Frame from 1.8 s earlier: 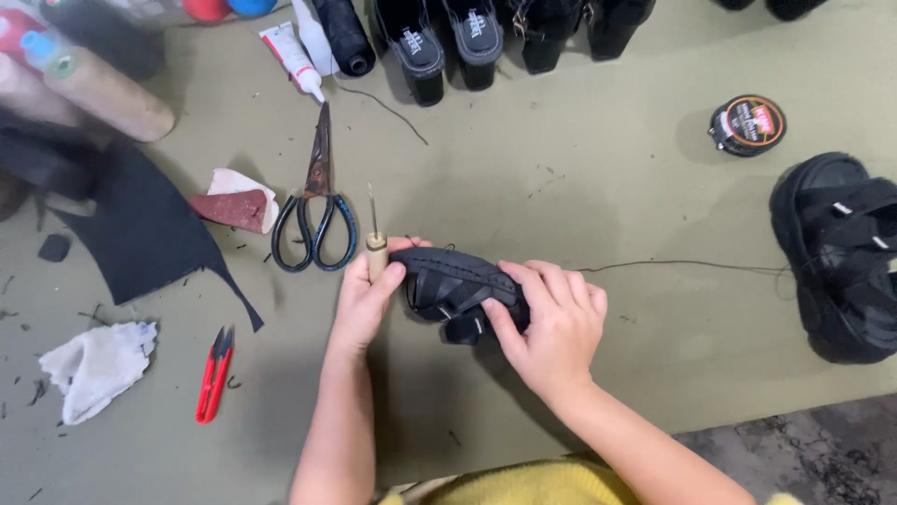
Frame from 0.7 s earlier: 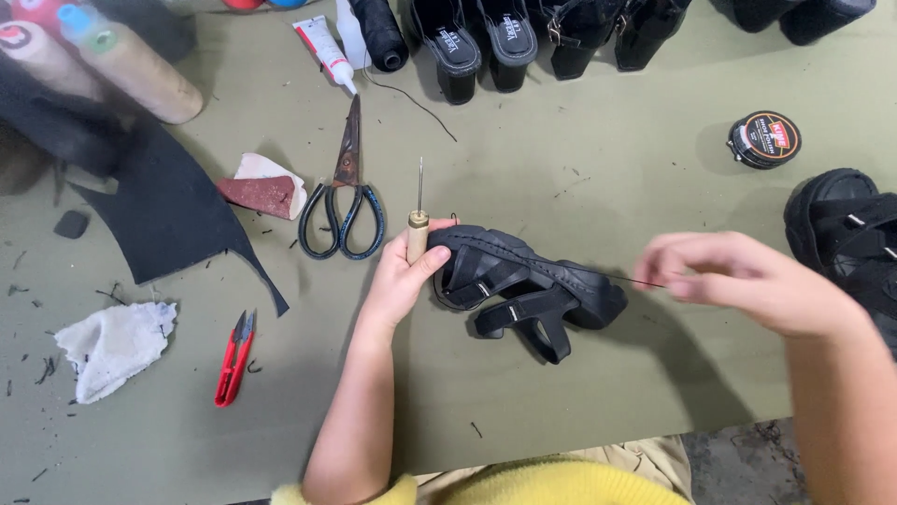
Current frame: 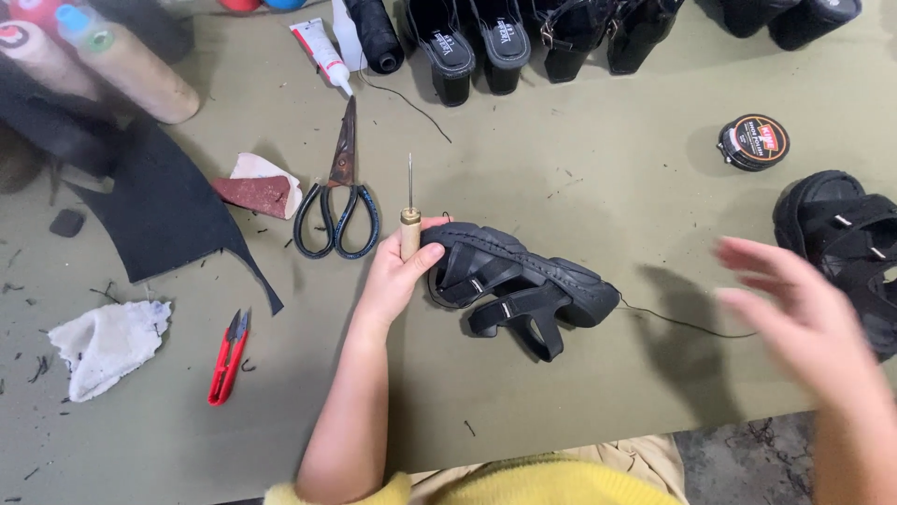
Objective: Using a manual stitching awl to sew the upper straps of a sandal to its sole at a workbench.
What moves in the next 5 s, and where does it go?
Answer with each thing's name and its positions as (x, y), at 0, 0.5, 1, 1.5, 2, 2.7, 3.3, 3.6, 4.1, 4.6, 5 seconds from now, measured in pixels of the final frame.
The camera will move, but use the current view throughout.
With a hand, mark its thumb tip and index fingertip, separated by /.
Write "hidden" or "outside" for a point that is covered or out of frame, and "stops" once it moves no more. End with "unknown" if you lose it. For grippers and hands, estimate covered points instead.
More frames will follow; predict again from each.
black strapped sandal: (519, 281) (496, 254) (517, 230) (527, 229) (520, 237) (513, 242) (513, 246) (515, 243) (513, 244) (513, 247) (510, 261)
wooden-handled stitching awl: (411, 217) (350, 208) (423, 239) (480, 294) (542, 355) (548, 364) (560, 368) (521, 326) (553, 348) (539, 350) (260, 370)
long black thread: (687, 324) (687, 324) (687, 324) (687, 324) (687, 324) (687, 324) (687, 324) (687, 324) (687, 324) (687, 324) (390, 302)
left hand: (442, 246)/(446, 222) (393, 222)/(396, 199) (448, 245)/(445, 222) (493, 306)/(492, 304) (557, 327)/(554, 341) (547, 334)/(543, 349) (554, 335)/(548, 348) (544, 319)/(546, 329) (549, 330)/(555, 336) (541, 333)/(547, 333) (318, 342)/(325, 342)
right hand: (725, 301)/(725, 247) (520, 287)/(515, 201) (525, 259)/(558, 185) (533, 260)/(585, 184) (545, 239)/(546, 206) (552, 236)/(540, 214) (553, 238)/(535, 215) (551, 239)/(533, 217) (565, 247)/(533, 211) (565, 245)/(532, 210) (553, 253)/(536, 221)

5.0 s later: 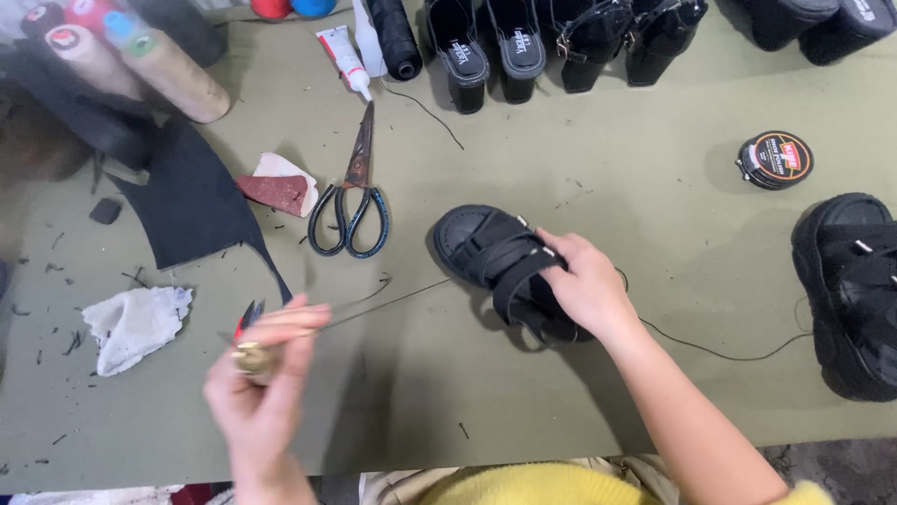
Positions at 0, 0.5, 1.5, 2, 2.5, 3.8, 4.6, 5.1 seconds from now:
black strapped sandal: (507, 269) (507, 288) (512, 278) (511, 276) (511, 281) (502, 285) (511, 299) (511, 295)
wooden-handled stitching awl: (251, 359) (251, 311) (372, 274) (387, 280) (447, 209) (449, 210) (431, 216) (433, 216)
long black thread: (385, 303) (368, 293) (691, 319) stops
left hand: (307, 337)/(313, 337) (279, 315)/(279, 304) (369, 288)/(366, 260) (379, 298)/(381, 268) (459, 227)/(455, 201) (460, 226)/(457, 216) (454, 236)/(456, 217) (456, 235)/(456, 216)
right hand: (550, 264)/(537, 232) (541, 317)/(533, 276) (540, 323)/(539, 291) (539, 322)/(538, 290) (535, 322)/(535, 288) (484, 293)/(511, 257) (586, 255)/(561, 238) (520, 228)/(496, 218)

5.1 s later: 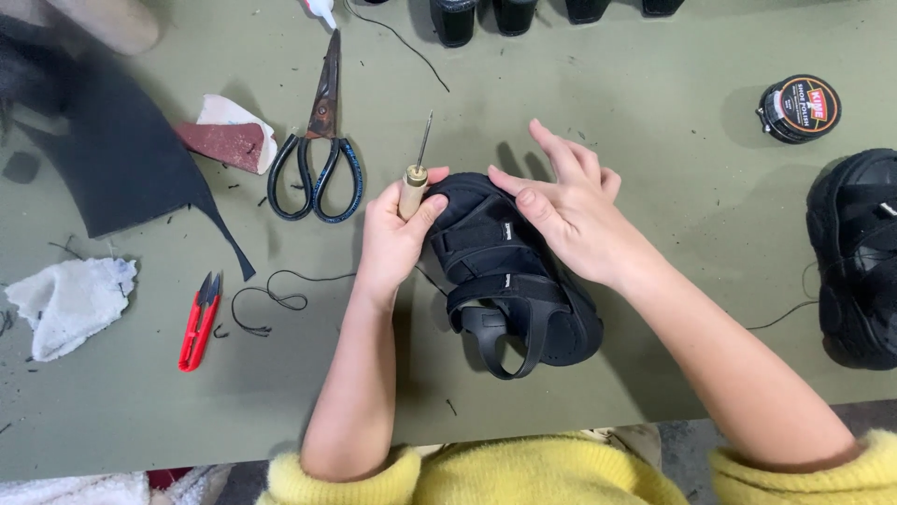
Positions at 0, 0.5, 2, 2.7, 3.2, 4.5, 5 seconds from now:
black strapped sandal: (507, 269) (509, 269) (505, 273) (498, 271) (495, 277) (507, 297) (514, 298)
wooden-handled stitching awl: (416, 175) (414, 177) (412, 178) (412, 183) (407, 194) (451, 336) (472, 338)
left hand: (443, 198)/(443, 175) (443, 199)/(445, 180) (447, 198)/(444, 177) (446, 199)/(444, 179) (447, 204)/(444, 184) (445, 366)/(437, 337) (463, 366)/(453, 330)
right hand: (525, 195)/(490, 178) (549, 239)/(519, 203) (538, 275)/(532, 223) (517, 257)/(511, 203) (526, 269)/(497, 240) (496, 290)/(485, 208) (507, 295)/(496, 209)

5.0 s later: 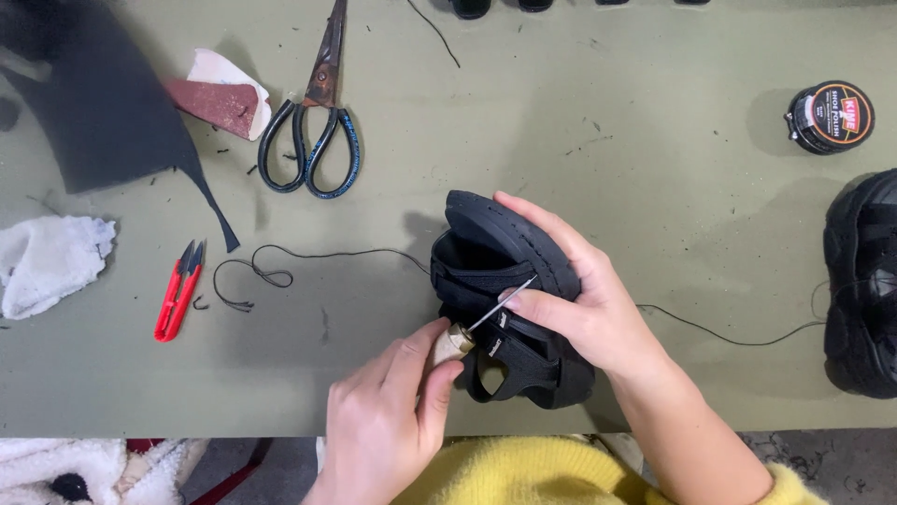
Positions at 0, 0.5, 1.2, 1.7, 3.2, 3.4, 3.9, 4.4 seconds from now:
black strapped sandal: (510, 299) (508, 294) (491, 305) (490, 322) (504, 323) (505, 317) (506, 310) (489, 310)
wooden-handled stitching awl: (461, 337) (470, 339) (443, 321) (403, 313) (446, 328) (450, 328) (440, 338) (425, 355)
left hand: (449, 366)/(442, 326) (458, 368)/(450, 329) (390, 387)/(450, 305) (360, 306)/(435, 302) (403, 359)/(453, 319) (417, 357)/(449, 318) (415, 372)/(460, 322) (408, 393)/(442, 332)
right hand: (502, 294)/(499, 200) (497, 287)/(503, 194) (479, 301)/(474, 209) (473, 332)/(458, 235) (501, 332)/(488, 228) (498, 323)/(492, 221) (497, 313)/(501, 213) (470, 316)/(470, 221)

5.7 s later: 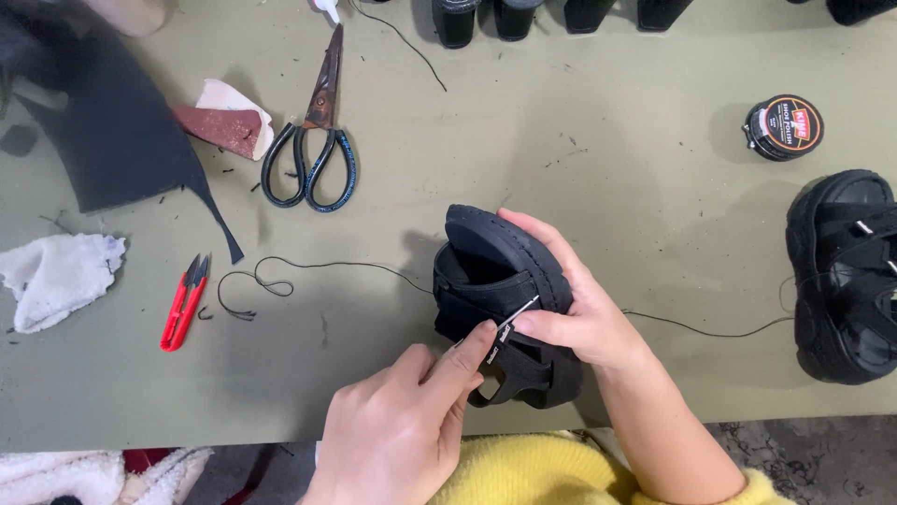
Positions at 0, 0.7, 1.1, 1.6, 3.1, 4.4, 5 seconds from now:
black strapped sandal: (505, 304) (503, 304) (504, 308) (508, 313) (503, 298) (619, 298) (603, 303)
wooden-handled stitching awl: (476, 346) (458, 357) (475, 357) (476, 351) (439, 309) (437, 317) (449, 325)
left hand: (457, 381)/(483, 327) (427, 391)/(477, 333) (450, 391)/(473, 339) (454, 388)/(474, 336) (426, 313)/(465, 292) (439, 343)/(439, 289) (449, 349)/(450, 297)
right hand: (514, 319)/(505, 215) (505, 314)/(504, 219) (513, 330)/(505, 217) (512, 328)/(510, 235) (537, 282)/(506, 209) (606, 200)/(544, 217) (549, 192)/(524, 208)

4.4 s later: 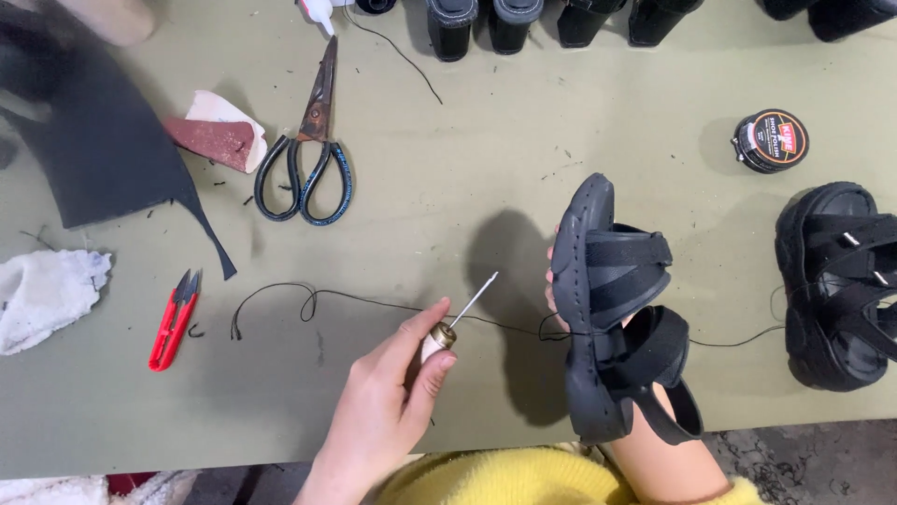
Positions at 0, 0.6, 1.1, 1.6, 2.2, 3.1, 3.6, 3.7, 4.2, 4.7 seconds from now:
black strapped sandal: (619, 309) (599, 310) (573, 317) (565, 324) (569, 326) (513, 288) (508, 285) (509, 282) (501, 285) (479, 298)
wooden-handled stitching awl: (443, 334) (455, 342) (463, 351) (464, 345) (466, 332) (447, 323) (436, 329) (434, 327) (390, 308) hidden
left hand: (446, 360)/(444, 306) (456, 366)/(456, 314) (467, 380)/(463, 323) (466, 371)/(462, 316) (427, 364)/(455, 325) (451, 343)/(448, 305) (447, 348)/(430, 309) (444, 347)/(429, 309) (417, 323)/(400, 284) (436, 346)/(442, 307)
right hand: (605, 212)/(544, 229) (543, 200)/(518, 216) (550, 210)/(531, 228) (555, 224)/(541, 245) (594, 232)/(578, 271) (578, 227)/(548, 255) (574, 221)/(541, 246) (573, 220)/(542, 246) (554, 238)/(526, 212) (533, 251)/(512, 219)

